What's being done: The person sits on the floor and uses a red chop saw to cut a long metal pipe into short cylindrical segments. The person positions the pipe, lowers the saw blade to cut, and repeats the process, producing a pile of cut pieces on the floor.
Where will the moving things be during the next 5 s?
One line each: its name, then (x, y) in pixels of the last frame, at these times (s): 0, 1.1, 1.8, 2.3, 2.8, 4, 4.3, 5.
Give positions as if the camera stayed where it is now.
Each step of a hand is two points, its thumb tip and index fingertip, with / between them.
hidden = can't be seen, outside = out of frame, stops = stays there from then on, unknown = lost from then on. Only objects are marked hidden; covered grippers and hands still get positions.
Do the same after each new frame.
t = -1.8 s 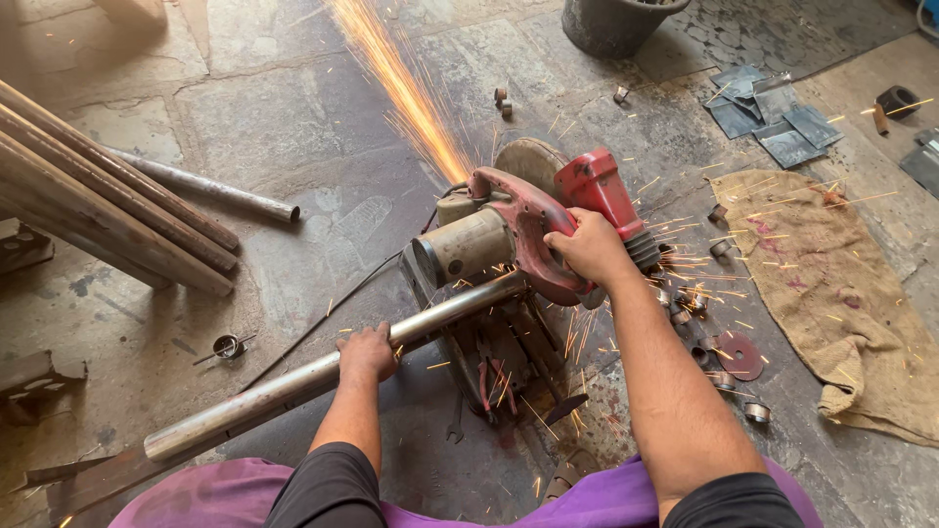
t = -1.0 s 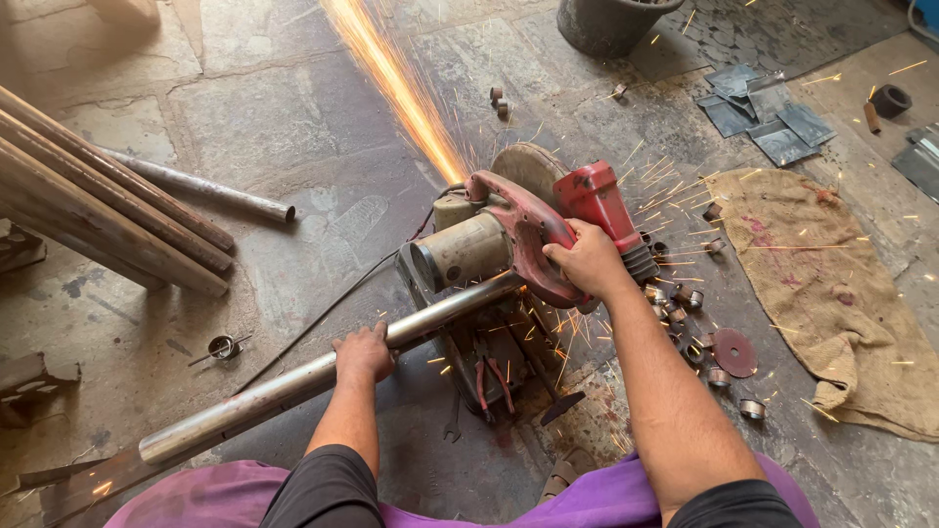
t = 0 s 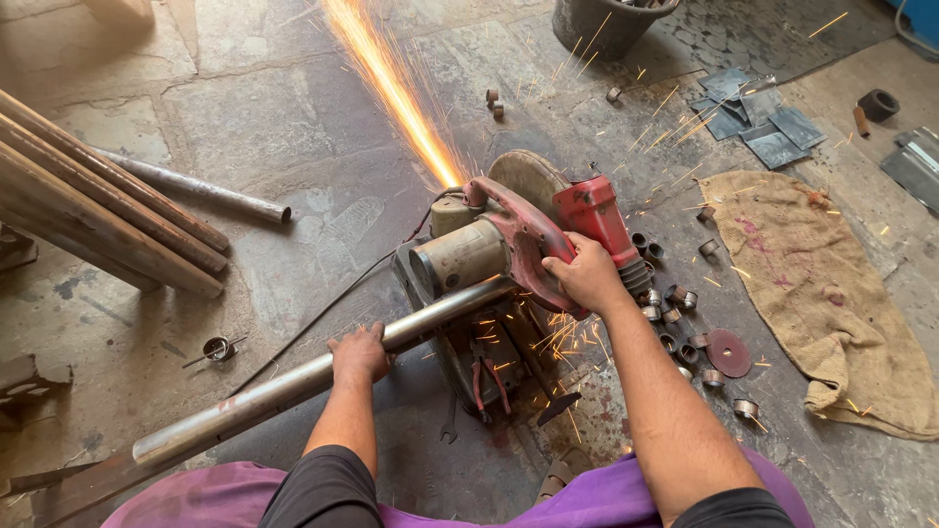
red chop saw: (525, 236) (518, 194) (511, 176) stops
long silver metal pipe: (326, 368) (333, 360) (346, 349) (335, 356) (305, 359) (325, 356) (356, 352) (356, 350)
left hand: (393, 357)/(380, 334) (367, 355)/(372, 332) (395, 349)/(389, 316) (375, 353)/(373, 317) (345, 352)/(340, 317) (364, 356)/(366, 320) (394, 351)/(394, 318) (388, 344)/(372, 336)
right hand: (546, 262)/(548, 246) (530, 185)/(532, 186) (519, 157)/(525, 162) stops

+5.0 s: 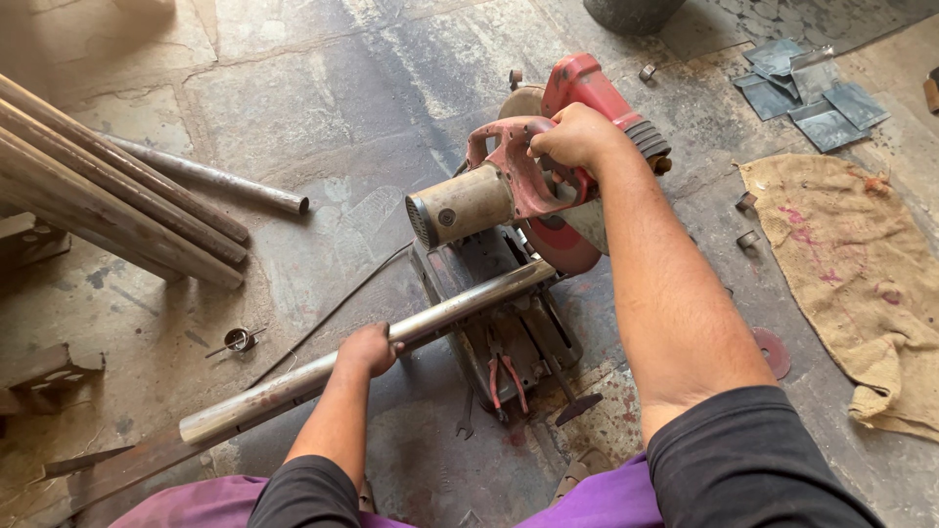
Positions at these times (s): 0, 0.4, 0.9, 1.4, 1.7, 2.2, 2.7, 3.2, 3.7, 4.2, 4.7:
red chop saw: (525, 170) (532, 185) (535, 196) (532, 197) (533, 197) (532, 199) (536, 199) (534, 202) (535, 209) (536, 214) (536, 217)
right hand: (534, 153)/(540, 154) (544, 170)/(553, 179) (549, 193)/(555, 198) (547, 194)/(553, 195) (547, 194)/(553, 197) (546, 197)/(551, 199) (549, 199)/(555, 201) (550, 204)/(555, 204) (551, 217)/(560, 217) (553, 226)/(565, 227) (555, 232)/(566, 231)

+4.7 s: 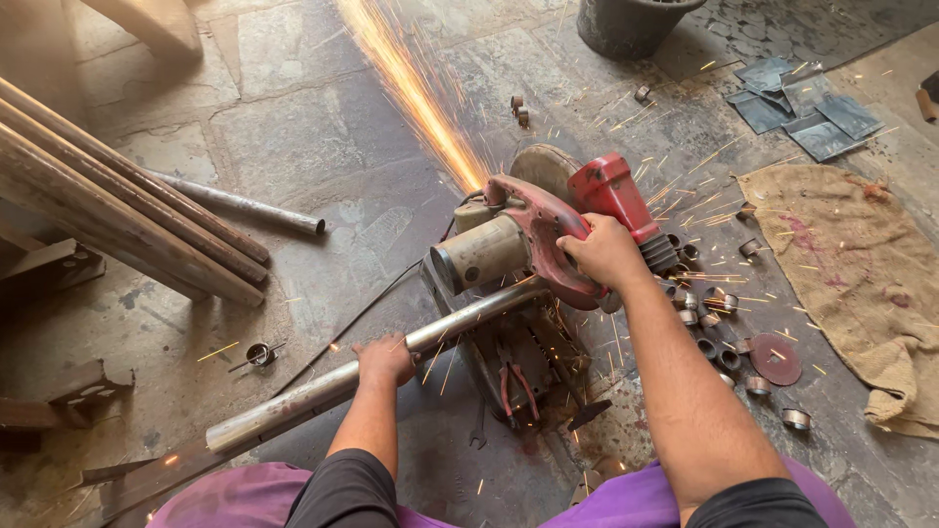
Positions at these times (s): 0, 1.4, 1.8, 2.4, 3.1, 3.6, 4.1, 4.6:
red chop saw: (543, 229) (547, 235) (548, 237) (550, 238) (540, 187) (533, 181) (532, 180) (526, 167)
long silver metal pipe: (377, 364) (373, 363) (373, 363) (373, 365) (371, 357) (391, 351) (396, 349) (378, 348)
left hand: (416, 356)/(400, 343) (420, 356)/(401, 336) (421, 358)/(401, 337) (420, 363)/(406, 337) (407, 361)/(400, 333) (433, 357)/(421, 321) (420, 354)/(406, 334) (406, 354)/(393, 325)
right hand: (561, 243)/(571, 241) (567, 260)/(577, 252) (569, 263)/(578, 251) (572, 266)/(582, 252) (546, 169)/(551, 173) (536, 160)/(546, 165) (535, 161)/(546, 165) (531, 147)/(540, 149)

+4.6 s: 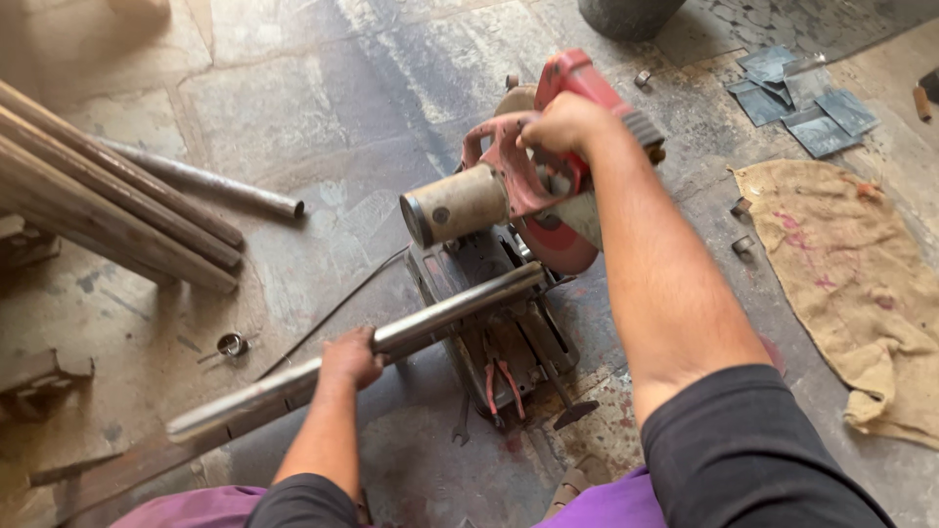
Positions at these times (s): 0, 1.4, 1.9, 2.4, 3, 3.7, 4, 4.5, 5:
red chop saw: (521, 167) (512, 158) (519, 156) (519, 163) (525, 192) (529, 200) stops
long silver metal pipe: (357, 352) (399, 321) (348, 341) (368, 350) stops
left hand: (387, 359)/(374, 328) (448, 300)/(451, 284) (370, 347)/(371, 314) (390, 356)/(391, 321) (400, 353)/(395, 318) stops
right hand: (527, 145)/(536, 148) (509, 109)/(522, 95) (510, 112)/(525, 98) (520, 117)/(528, 103) (534, 186)/(541, 160) (539, 201)/(548, 197) (542, 203)/(547, 194) stops

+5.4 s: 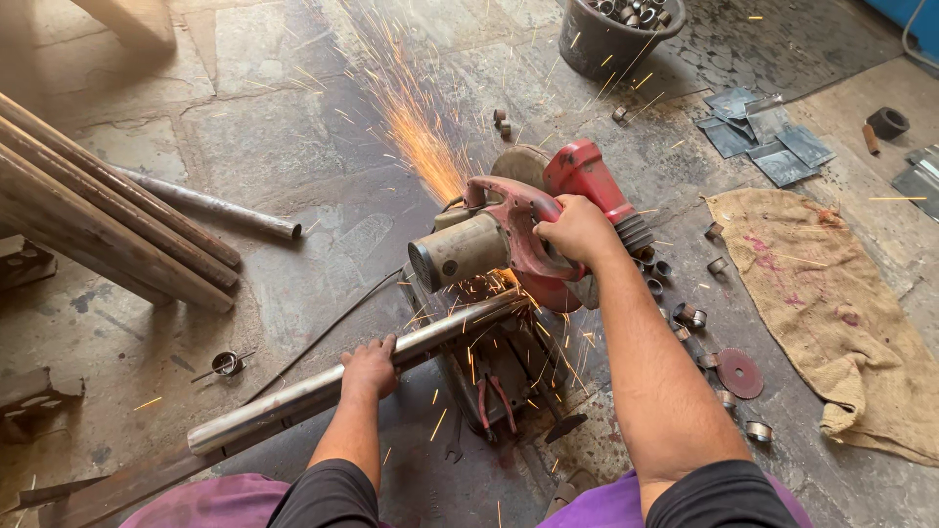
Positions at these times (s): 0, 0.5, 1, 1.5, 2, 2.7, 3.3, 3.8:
right hand: (539, 232)/(544, 222) (542, 236)/(549, 227) (544, 240)/(551, 229) (544, 246)/(550, 232) (545, 251)/(553, 231) (548, 261)/(556, 241) (548, 269)/(556, 246) (548, 272)/(555, 249)

